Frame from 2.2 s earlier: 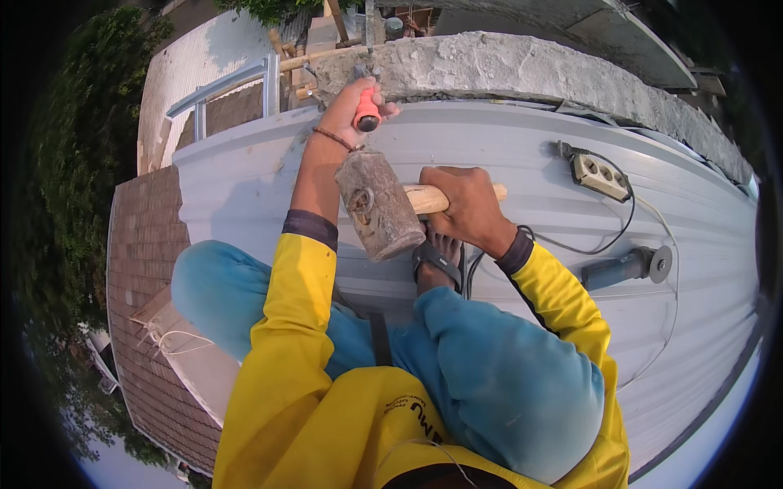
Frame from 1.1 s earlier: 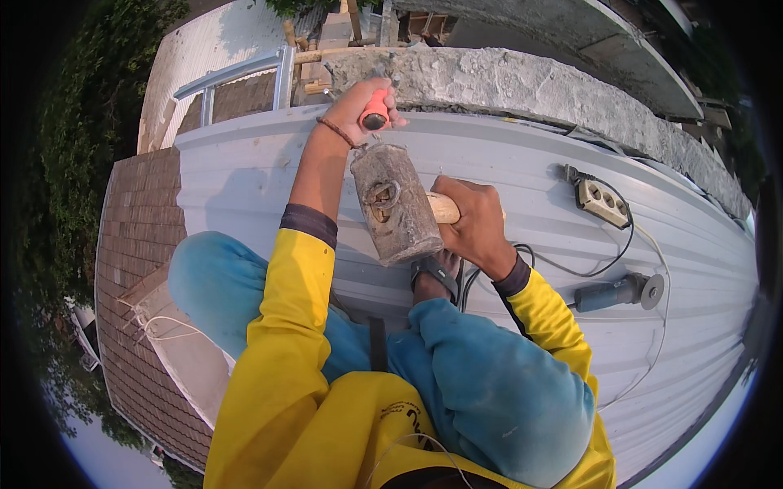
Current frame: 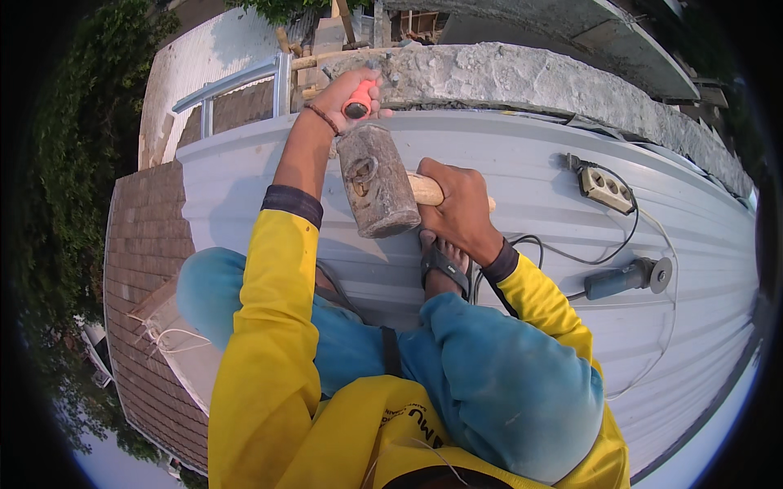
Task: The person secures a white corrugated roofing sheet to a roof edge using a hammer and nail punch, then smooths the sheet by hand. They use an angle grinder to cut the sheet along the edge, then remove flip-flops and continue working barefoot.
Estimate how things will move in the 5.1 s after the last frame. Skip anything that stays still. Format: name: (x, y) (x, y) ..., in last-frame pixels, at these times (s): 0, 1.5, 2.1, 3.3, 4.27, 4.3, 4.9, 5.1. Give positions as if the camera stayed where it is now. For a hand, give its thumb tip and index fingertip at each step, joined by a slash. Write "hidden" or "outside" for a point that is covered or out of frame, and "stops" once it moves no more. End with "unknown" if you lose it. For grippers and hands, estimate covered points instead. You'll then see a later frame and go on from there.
club hammer with wooden handle: (391, 183) (542, 111) (509, 118) (501, 130) (509, 138) (522, 139) (596, 184) (485, 131)
steel chisel with orange-red grip: (361, 97) (440, 65) (440, 74) (450, 84) (438, 89) (440, 89) (439, 84) (438, 81)
left hand: (376, 71)/(377, 82) (420, 47)/(432, 51) (423, 52)/(430, 59) (433, 66)/(441, 72) (422, 70)/(431, 73) (421, 70)/(430, 73) (417, 68)/(431, 73) (425, 62)/(437, 70)
right hand: (419, 194)/(422, 184) (493, 122)/(499, 140) (477, 155)/(487, 169) (462, 166)/(476, 180) (476, 168)/(484, 183) (483, 171)/(489, 185) (528, 167)/(524, 185) (454, 161)/(455, 174)

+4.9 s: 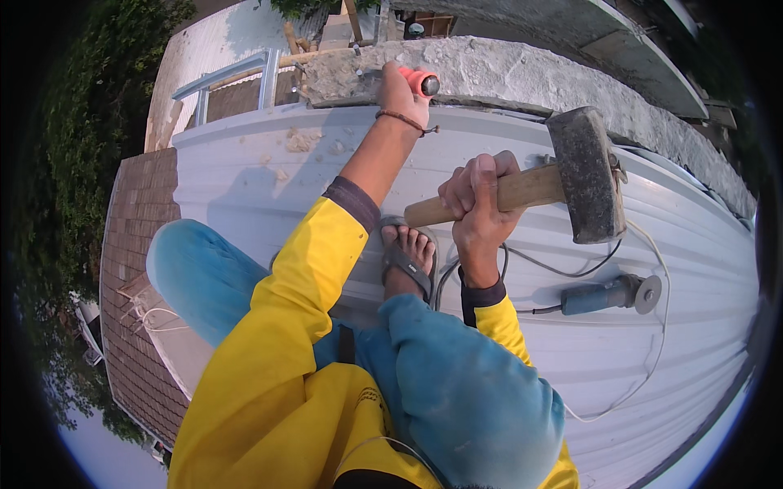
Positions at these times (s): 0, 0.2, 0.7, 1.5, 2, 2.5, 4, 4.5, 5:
club hammer with wooden handle: (560, 182) (444, 125) (460, 122) (456, 124) (455, 126) (478, 123) (575, 258) (590, 274) (564, 243)
steel chisel with orange-red grip: (411, 79) (409, 76) (402, 76) (400, 75) (400, 75) (410, 78) (407, 119) (410, 111) (407, 110)
left hand: (389, 64)/(403, 68) (397, 58)/(410, 66) (388, 58)/(402, 62) (386, 57)/(398, 64) (387, 57)/(398, 63) (389, 62)/(399, 64) (394, 94)/(404, 106) (394, 87)/(402, 94) (389, 86)/(396, 93)
right hand: (480, 161)/(477, 180) (408, 155)/(411, 169) (420, 158)/(426, 174) (422, 142)/(428, 158) (414, 157)/(421, 172) (438, 153)/(446, 168) (491, 201)/(495, 222) (520, 219)/(509, 233) (484, 201)/(486, 222)

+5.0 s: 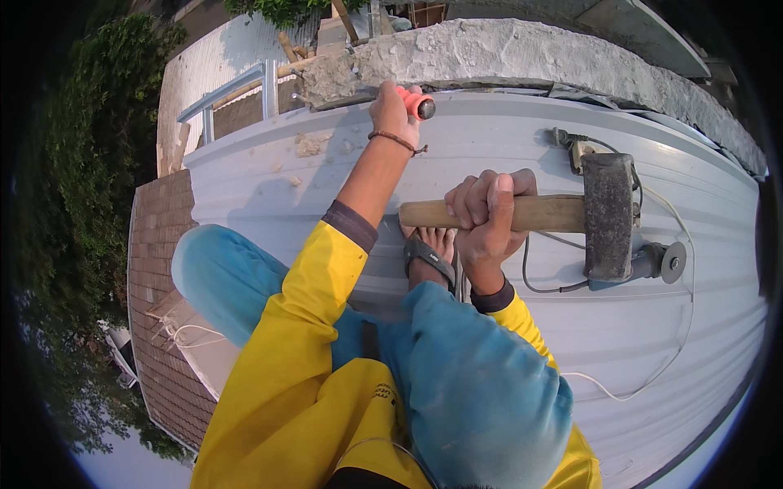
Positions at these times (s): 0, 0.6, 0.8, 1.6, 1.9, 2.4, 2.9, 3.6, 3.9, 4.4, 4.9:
club hammer with wooden handle: (580, 214) (448, 143) (488, 152) (511, 177) (514, 155) (527, 155) (482, 136) (538, 168) (565, 178) (650, 202) (698, 198)
steel chisel with orange-red grip: (409, 100) (399, 99) (399, 99) (394, 96) (392, 95) (391, 97) (376, 118) (492, 199) (526, 220) (610, 220) (682, 172)
left hand: (387, 79)/(396, 86) (382, 79)/(394, 86) (383, 79)/(389, 86) (379, 79)/(382, 83) (378, 77)/(383, 82) (375, 78)/(384, 83) (369, 94)/(373, 104) (498, 216)/(483, 186) (515, 243)/(515, 217) (504, 218)/(499, 196) (360, 110)/(349, 92)
right hand: (494, 180)/(499, 202) (406, 175)/(412, 186) (438, 180)/(440, 193) (440, 159)/(445, 180) (448, 173)/(457, 191) (455, 166)/(455, 182) (440, 169)/(445, 183) (507, 188)/(508, 205) (527, 203)/(525, 216) (637, 200)/(627, 205) (692, 171)/(690, 177)

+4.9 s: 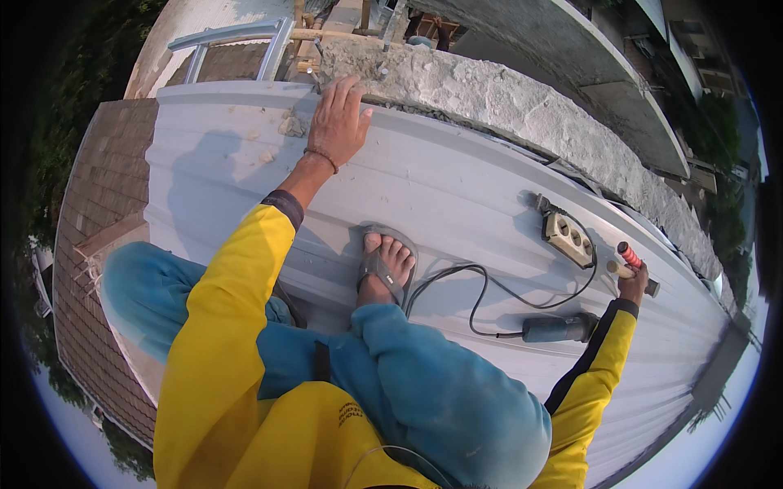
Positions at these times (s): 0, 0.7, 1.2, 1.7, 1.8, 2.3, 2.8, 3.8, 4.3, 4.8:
club hammer with wooden handle: (641, 284) (627, 281) (626, 281) (635, 283) (637, 274) (565, 203) (538, 191) (515, 167) (490, 157) (486, 162)
steel chisel with orange-red grip: (633, 258) (617, 260) (617, 261) (624, 276) (613, 276) (502, 224) (433, 113) (439, 95) (445, 97) (434, 103)
left hand: (366, 111)/(363, 88) (361, 90)/(375, 62) (364, 82)/(383, 58) (365, 44)/(378, 29) (368, 45)/(380, 32) (511, 231)/(492, 220) (412, 85)/(437, 101) (417, 73)/(439, 84) (418, 71)/(445, 84) (412, 70)/(434, 88)
right hand: (643, 260)/(640, 265) (630, 261)/(624, 264) (629, 261)/(622, 265) (639, 267)/(631, 266) (632, 262)/(620, 259) (523, 204)/(516, 216) (496, 203)/(486, 211) (461, 164)/(464, 183) (449, 170)/(453, 185) (444, 184)/(447, 197)

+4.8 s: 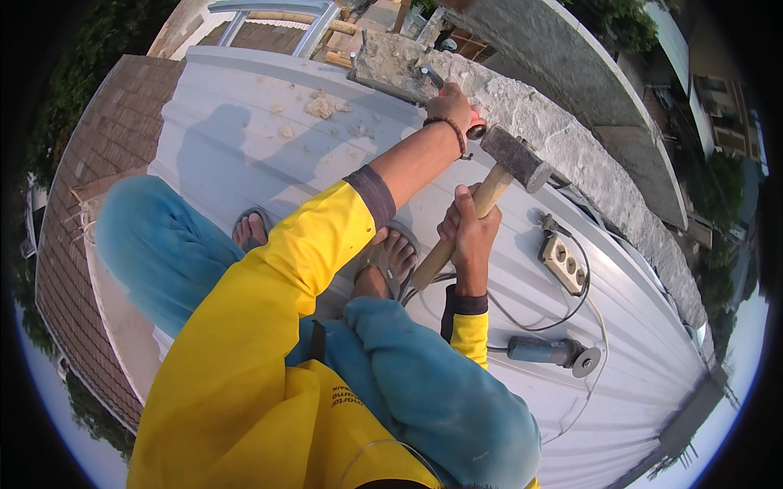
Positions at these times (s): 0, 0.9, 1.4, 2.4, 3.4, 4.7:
club hammer with wooden handle: (504, 174) (543, 229) (549, 233) (441, 211) (465, 235) (628, 302)
steel chisel with orange-red grip: (462, 111) (444, 128) (444, 123) (401, 130) (357, 100) (428, 215)
left hand: (448, 76)/(464, 98) (429, 98)/(439, 111) (431, 94)/(435, 104) (398, 101)/(406, 119) (373, 98)/(359, 104) (430, 229)/(427, 205)
right hand: (461, 188)/(462, 201) (478, 217)/(477, 233) (472, 215)/(470, 234) (423, 231)/(431, 215) (453, 256)/(465, 268) (622, 290)/(622, 290)

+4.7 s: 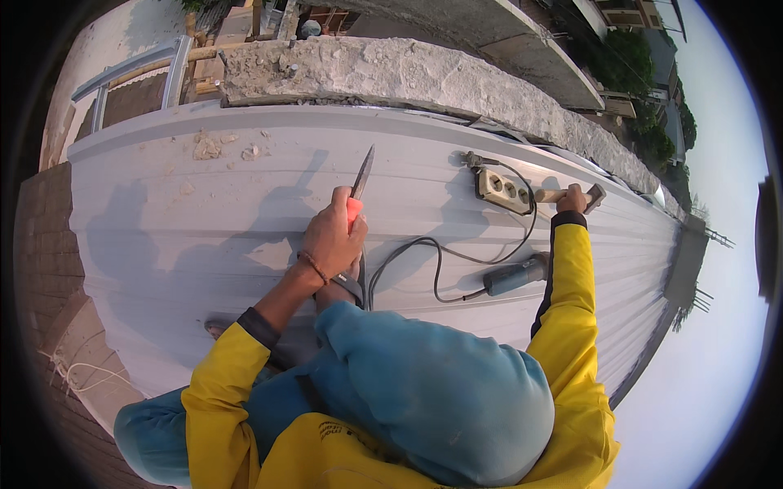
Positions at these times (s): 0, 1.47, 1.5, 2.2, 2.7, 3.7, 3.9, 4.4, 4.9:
club hammer with wooden handle: (577, 197) (552, 185) stops
steel chisel with orange-red grip: (354, 205) (572, 205) (571, 205) (559, 211) (551, 216) hidden hidden hidden hidden
left hand: (361, 218)/(349, 196) (287, 93)/(280, 74) (285, 87)/(278, 68) (285, 76)/(294, 52) (291, 74)/(287, 44) (248, 169)/(246, 139) (219, 171)/(208, 142) (207, 222)/(213, 191) (338, 179)/(348, 148)
right hand: (567, 190)/(567, 190) (583, 192)/(578, 185) (580, 191)/(577, 183) (569, 198)/(587, 207) (560, 209)/(578, 214) (340, 77)/(331, 51) stops

